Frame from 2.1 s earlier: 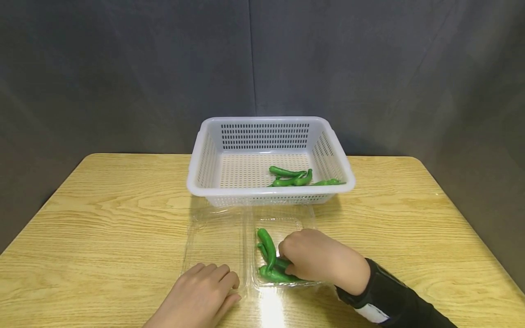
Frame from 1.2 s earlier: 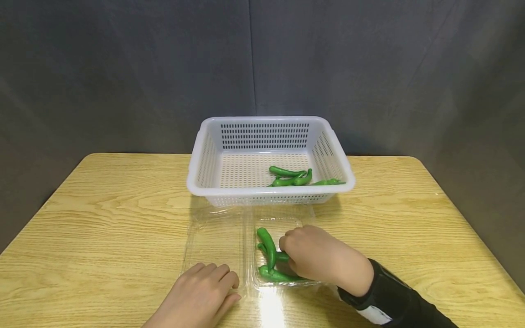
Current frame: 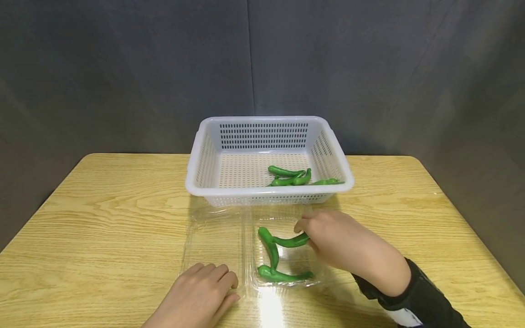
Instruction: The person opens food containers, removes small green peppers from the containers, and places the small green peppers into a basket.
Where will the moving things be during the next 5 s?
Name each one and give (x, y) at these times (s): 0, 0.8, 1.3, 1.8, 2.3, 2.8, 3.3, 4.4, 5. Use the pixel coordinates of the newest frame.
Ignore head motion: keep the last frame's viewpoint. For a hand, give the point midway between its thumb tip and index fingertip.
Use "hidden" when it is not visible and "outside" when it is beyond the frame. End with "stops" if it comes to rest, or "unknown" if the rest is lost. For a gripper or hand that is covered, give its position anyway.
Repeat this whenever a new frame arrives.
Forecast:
small green pepper: (292, 242) (280, 221) (283, 206) (289, 191) (296, 183) (301, 180) (306, 179) (314, 180) (305, 183)
right hand: (305, 233) (291, 216) (293, 203) (301, 189) (306, 184) (307, 180) (311, 179) stops

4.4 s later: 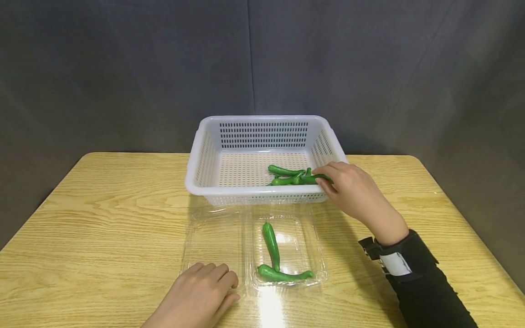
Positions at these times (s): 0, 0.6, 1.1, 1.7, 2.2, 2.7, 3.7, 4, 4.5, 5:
small green pepper: (284, 277) (284, 277) (284, 277) (284, 277) (284, 277) (284, 277) (284, 277) (284, 277) (271, 276) (269, 271)
right hand: (314, 177) (314, 176) (312, 177) (302, 185) (289, 209) (281, 228) (274, 259) (272, 261) (271, 266) (272, 269)

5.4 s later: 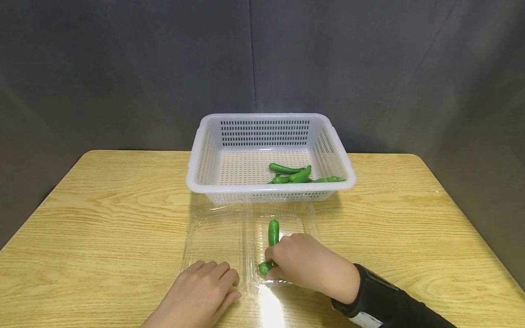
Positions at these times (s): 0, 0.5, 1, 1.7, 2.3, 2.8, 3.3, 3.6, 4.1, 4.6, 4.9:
small green pepper: (270, 267) (270, 267) (270, 264) (273, 260) (277, 251) (278, 241) (279, 228) (280, 221) (283, 204) (292, 191) (298, 187)
right hand: (271, 269) (273, 269) (275, 264) (274, 259) (275, 249) (271, 236) (269, 226) (270, 219) (275, 204) (284, 193) (289, 189)

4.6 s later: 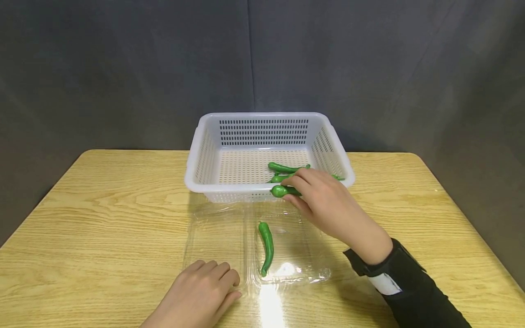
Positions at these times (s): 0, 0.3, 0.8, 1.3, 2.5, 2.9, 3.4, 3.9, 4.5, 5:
small green pepper: (291, 190) (297, 187) (302, 181) (306, 177) (310, 175) (311, 175) (312, 175) (312, 175) (313, 163) (313, 163)
right hand: (283, 192) (288, 188) (293, 183) (297, 178) (301, 175) (301, 175) (301, 177) (301, 176) (300, 176) (294, 183)

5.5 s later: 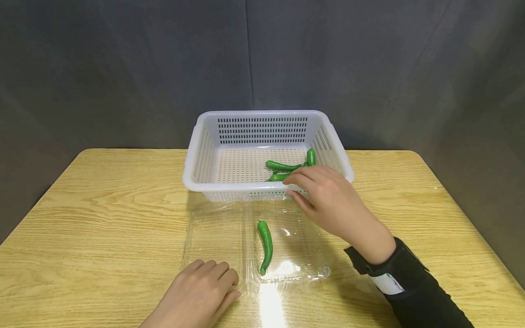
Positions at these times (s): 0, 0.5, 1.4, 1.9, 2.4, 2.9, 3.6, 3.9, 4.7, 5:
right hand: (285, 188) (281, 194) (273, 211) (272, 220) (270, 234) (270, 239) (268, 244) (267, 244) (274, 240) (273, 239)

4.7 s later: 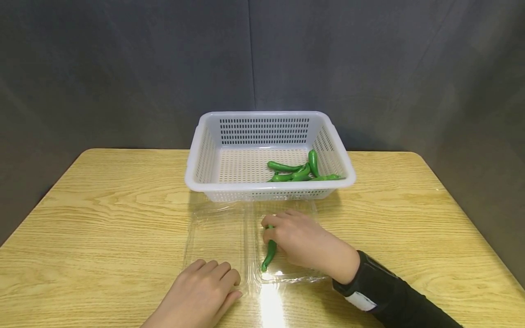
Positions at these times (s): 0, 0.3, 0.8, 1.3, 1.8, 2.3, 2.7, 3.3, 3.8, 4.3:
small green pepper: (272, 246) (273, 246) (274, 245) (274, 240) (279, 229) (282, 203) (293, 187) (305, 175) stops
right hand: (276, 240) (275, 240) (276, 242) (274, 241) (280, 228) (281, 204) (290, 188) (306, 175) (313, 171) (313, 170)

